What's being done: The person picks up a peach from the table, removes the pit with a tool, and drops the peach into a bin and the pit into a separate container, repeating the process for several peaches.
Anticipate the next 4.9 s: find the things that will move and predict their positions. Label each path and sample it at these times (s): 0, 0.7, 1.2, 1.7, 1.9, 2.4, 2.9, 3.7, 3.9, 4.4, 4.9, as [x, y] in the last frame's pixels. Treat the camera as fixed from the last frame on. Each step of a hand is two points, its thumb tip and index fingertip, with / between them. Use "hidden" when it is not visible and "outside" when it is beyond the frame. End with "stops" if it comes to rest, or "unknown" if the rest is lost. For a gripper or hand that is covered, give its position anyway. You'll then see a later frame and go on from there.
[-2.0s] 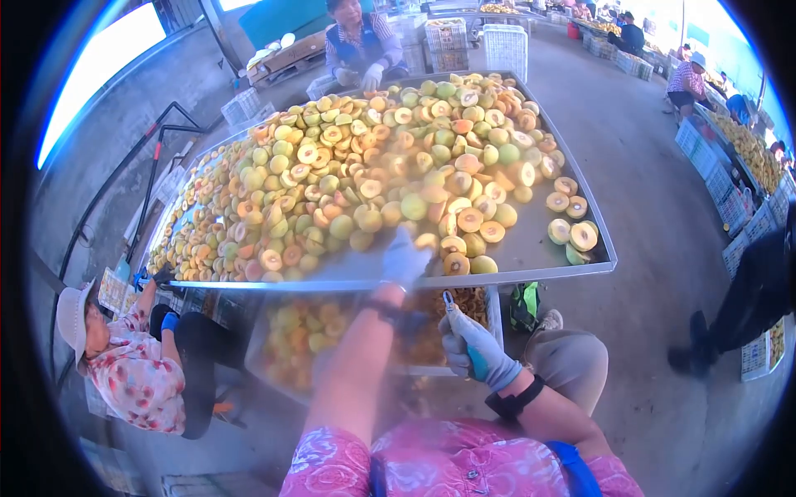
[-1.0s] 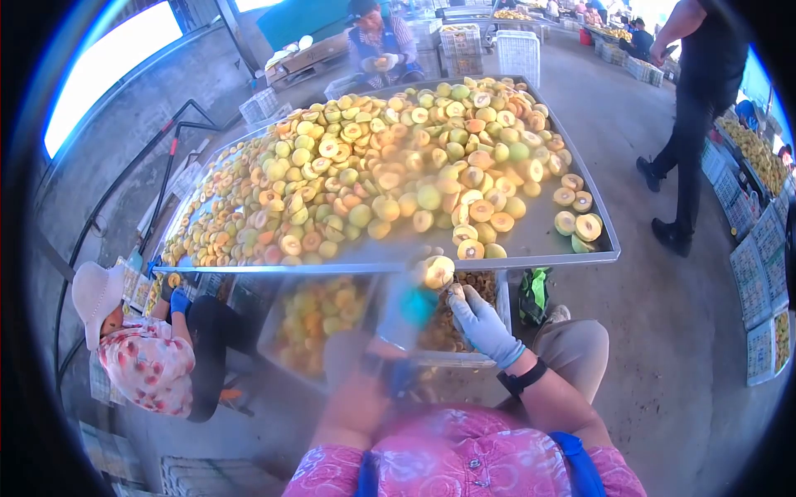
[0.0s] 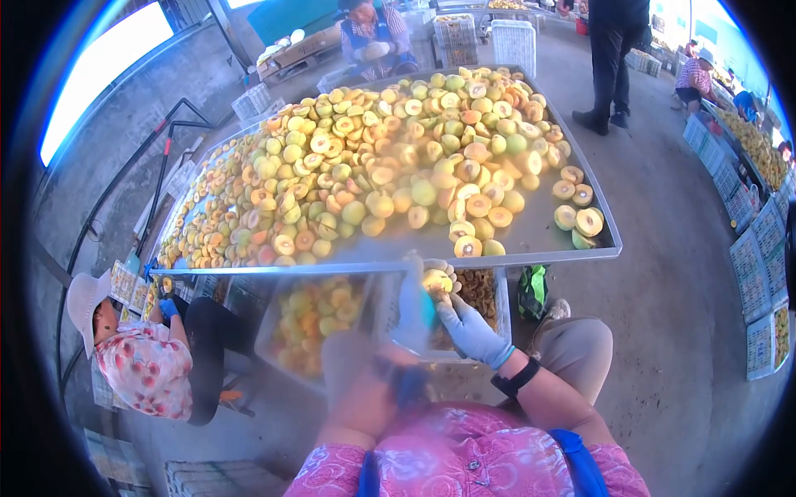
metal pitting tool: [445, 296] [424, 317] [402, 323] [391, 328] [387, 330] [374, 330] [354, 345] hidden hidden hidden hidden
yellow peach half: [437, 283] [426, 304] [409, 312] [388, 311] [386, 317] [378, 317] [370, 324] hidden hidden hidden hidden
left hand: [415, 259]/[442, 267] [415, 269]/[439, 300] [405, 282]/[422, 308] [368, 283]/[390, 304] [375, 285]/[396, 314] [358, 286]/[382, 308] [347, 301]/[364, 304] [322, 340]/[315, 323] [326, 343]/[316, 321] [322, 347]/[316, 325] [321, 273]/[313, 253]
right hand: [437, 309]/[436, 300] [430, 317]/[425, 338] [406, 322]/[399, 341] unknown

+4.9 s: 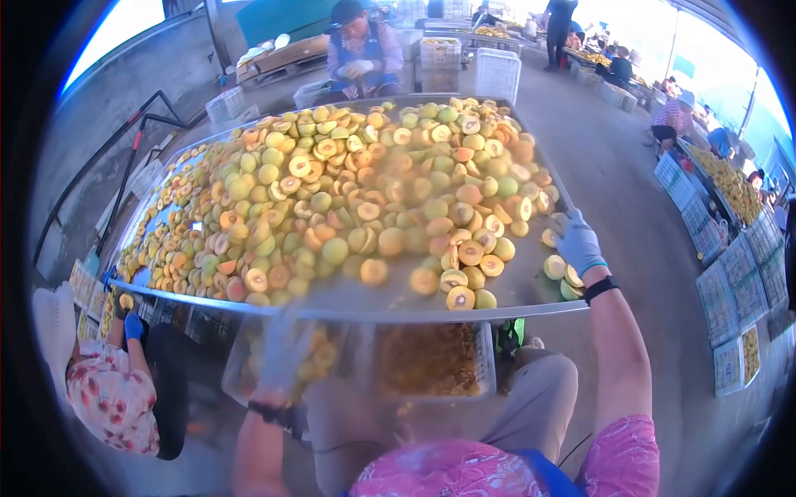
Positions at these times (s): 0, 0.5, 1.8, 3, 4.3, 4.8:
metal pitting tool: hidden hidden hidden [399, 377] [388, 416] [367, 399]
yellow peach half: [424, 281] [424, 281] [439, 278] [380, 369] [388, 406] [324, 378]
left hand: [309, 325]/[299, 301] [385, 278]/[372, 257] [423, 279]/[445, 276] [361, 357]/[381, 348] [366, 368]/[402, 388] [301, 353]/[328, 352]
right hand: [556, 233]/[558, 224] [582, 236]/[586, 226] [508, 266]/[504, 243] [398, 393]/[402, 386] [395, 413]/[391, 432] [387, 405]/[378, 425]

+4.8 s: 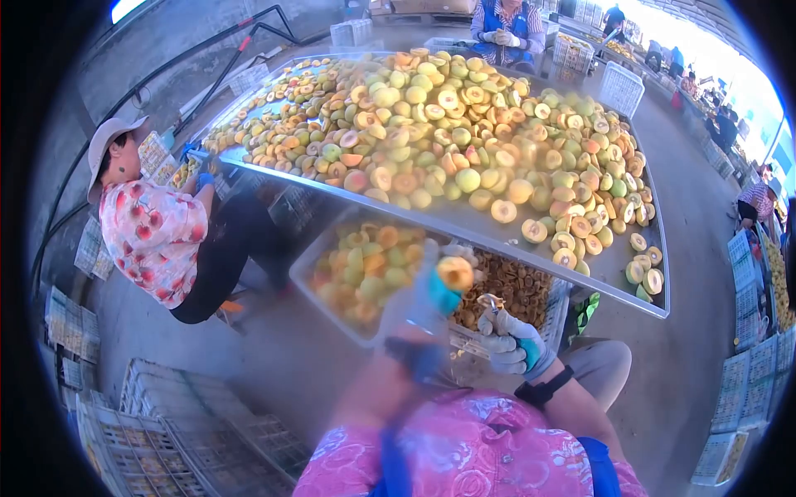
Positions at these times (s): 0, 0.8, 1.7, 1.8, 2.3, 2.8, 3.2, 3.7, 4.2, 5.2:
metal pitting tool: [489, 304] hidden [532, 282] [537, 281] [538, 285] [527, 290] [533, 287] [521, 294] [524, 305] [479, 310]
yellow peach half: [504, 211] [504, 211] [514, 241] [516, 252] [524, 272] [522, 277] [526, 273] [522, 280] [517, 293] [483, 298]
left hand: [437, 246]/[463, 253] [486, 214]/[488, 186] [504, 219]/[519, 219] [505, 229]/[523, 230] [518, 256]/[533, 257] [523, 255]/[532, 263] [517, 249]/[533, 259] [519, 252]/[533, 269] [521, 256]/[531, 286] [491, 264]/[494, 299]
right hand: [504, 315]/[490, 332] [502, 329]/[505, 327] [530, 295]/[525, 297] [535, 290]/[530, 294] [533, 296]/[528, 288] [527, 300]/[520, 293] [531, 293]/[524, 285] [517, 302]/[510, 294] [525, 306]/[515, 317] [488, 307]/[480, 327]

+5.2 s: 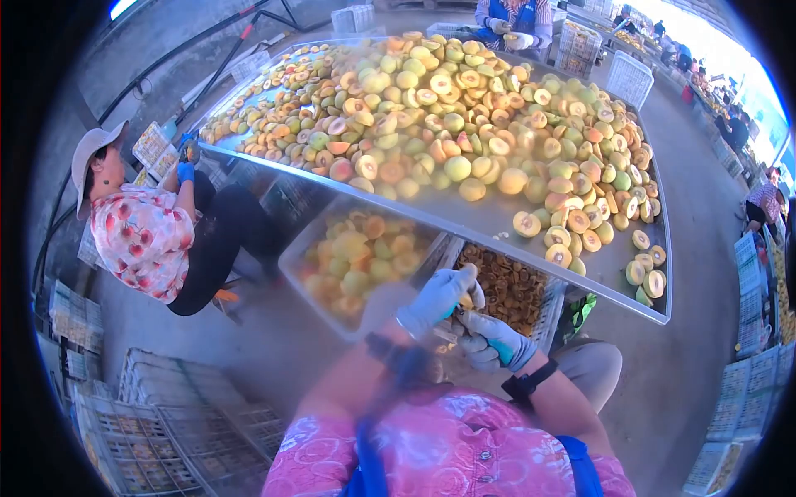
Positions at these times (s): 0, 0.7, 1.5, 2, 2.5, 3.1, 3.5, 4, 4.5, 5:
metal pitting tool: [459, 313] [449, 305] [452, 290] hidden hidden [542, 280] [543, 284] [534, 296] [534, 314] [507, 309]
yellow peach half: [465, 299] [453, 292] [409, 252] hidden hidden hidden hidden hidden hidden hidden
yellow peach half: [526, 224] [526, 224] [526, 224] [526, 224] [528, 226] [534, 261] [536, 276] [537, 283] [528, 299] [481, 278]
left hand: [471, 267]/[476, 301] [450, 256]/[464, 289] [394, 232]/[411, 236] [402, 230]/[402, 215] [529, 230]/[519, 209] [531, 244]/[546, 244] [539, 258]/[549, 257] [540, 254]/[548, 266] [532, 265]/[539, 296] [459, 242]/[490, 260]
right hand: [469, 310]/[460, 331] [460, 302]/[452, 321] [464, 296]/[453, 313] [492, 327]/[497, 322] [498, 322]/[491, 318] [536, 293]/[530, 291] [541, 296]/[532, 293] [522, 320]/[519, 313] [538, 312]/[527, 329] [522, 316]/[510, 337]

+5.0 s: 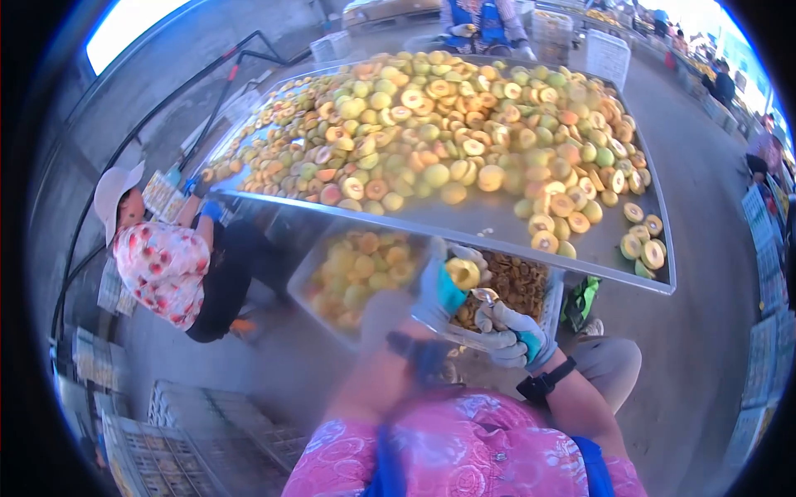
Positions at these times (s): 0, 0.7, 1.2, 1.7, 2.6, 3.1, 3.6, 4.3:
metal pitting tool: [484, 298] [496, 287] [543, 274] [557, 271] [522, 285] [516, 293] [492, 316] hidden
yellow peach half: [544, 242] [544, 242] [547, 243] [534, 230] [516, 272] [513, 281] [498, 304] hidden
left hand: [432, 241]/[465, 254] [366, 242]/[352, 223] [550, 243]/[530, 202] [534, 228]/[535, 219] [511, 251]/[526, 253] [508, 249]/[525, 270] [497, 267]/[508, 308] [326, 269]/[322, 260]
right hand: [502, 303]/[490, 325] [502, 292]/[493, 310] [541, 288]/[529, 287] [559, 280]/[545, 290] [522, 292]/[511, 290] [519, 298]/[501, 310] [505, 314]/[495, 334] [499, 309]/[504, 308]

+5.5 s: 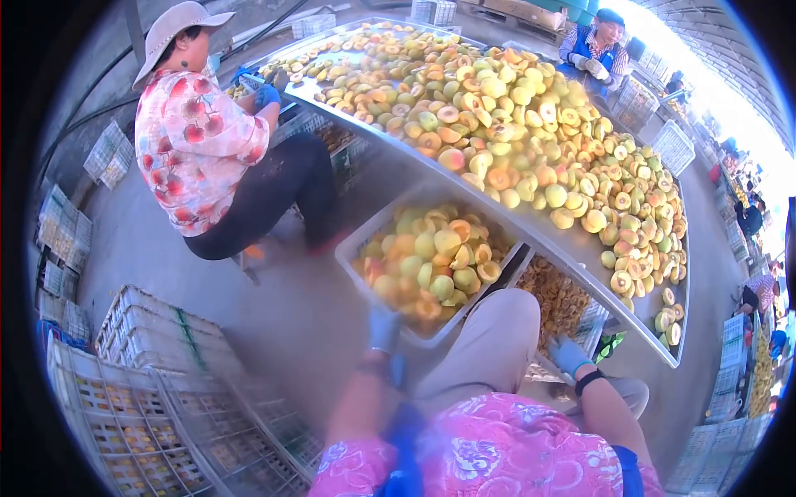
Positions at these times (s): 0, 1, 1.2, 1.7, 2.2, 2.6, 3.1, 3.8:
white plastic crate of peach halves: [429, 261] [409, 293] [411, 285] stops
left hand: [400, 315]/[393, 297] [414, 361]/[388, 321] [414, 356]/[389, 317] [429, 312]/[428, 274] [436, 261]/[438, 226] [436, 247]/[441, 222] [449, 263]/[450, 233] [456, 234]/[457, 215]
right hand: [551, 344]/[554, 346] [504, 301]/[505, 266] [460, 344]/[428, 311] [459, 303]/[428, 272] [463, 260]/[446, 224] [466, 249]/[464, 214] [470, 271]/[463, 250] [478, 268]/[479, 241]

